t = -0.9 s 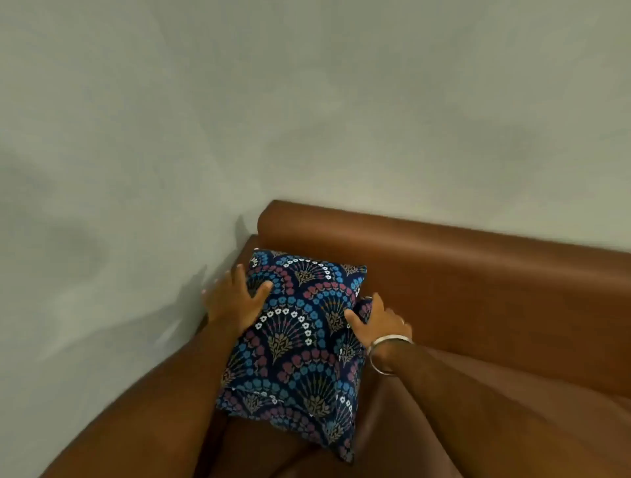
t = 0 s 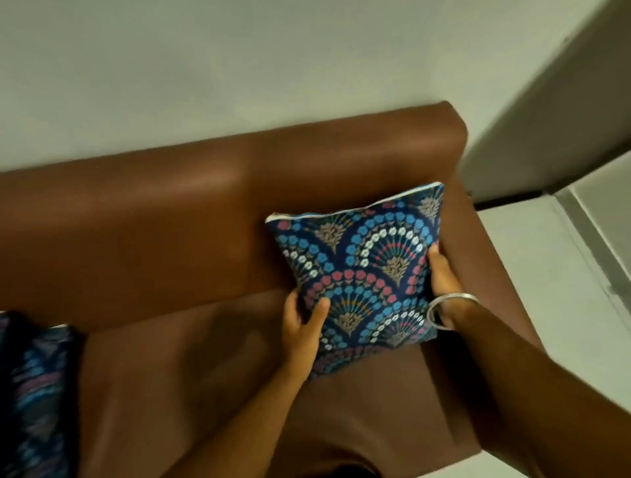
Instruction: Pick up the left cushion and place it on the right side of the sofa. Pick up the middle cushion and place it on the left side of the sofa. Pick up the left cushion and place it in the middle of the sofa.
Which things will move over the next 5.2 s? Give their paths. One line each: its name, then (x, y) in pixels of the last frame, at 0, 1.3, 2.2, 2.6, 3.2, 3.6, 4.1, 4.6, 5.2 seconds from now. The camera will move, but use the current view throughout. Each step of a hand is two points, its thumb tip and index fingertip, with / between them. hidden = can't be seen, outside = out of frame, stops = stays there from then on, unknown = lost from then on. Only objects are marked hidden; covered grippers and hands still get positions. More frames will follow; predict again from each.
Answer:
blue fan-patterned cushion: (365, 279) (419, 272) (419, 272) (419, 272) (419, 272) (408, 274) (364, 281) (398, 265) (353, 281)
blue fan-patterned cushion: (12, 389) outside (173, 314) (167, 313) (167, 313) (167, 313) (167, 313) (167, 313) (174, 309)
blue fan-patterned cushion: (47, 399) (47, 399) (47, 399) (90, 398) (59, 325) (10, 344) (41, 371) stops
left hand: (332, 300)/(314, 286) outside outside outside outside outside (247, 337)/(251, 318) (343, 257)/(361, 259) (51, 350)/(60, 346)
right hand: (432, 239)/(409, 252) outside (129, 394)/(177, 370) outside/(1, 402) outside outside (362, 311)/(397, 298) (452, 253)/(450, 251) (243, 307)/(268, 285)

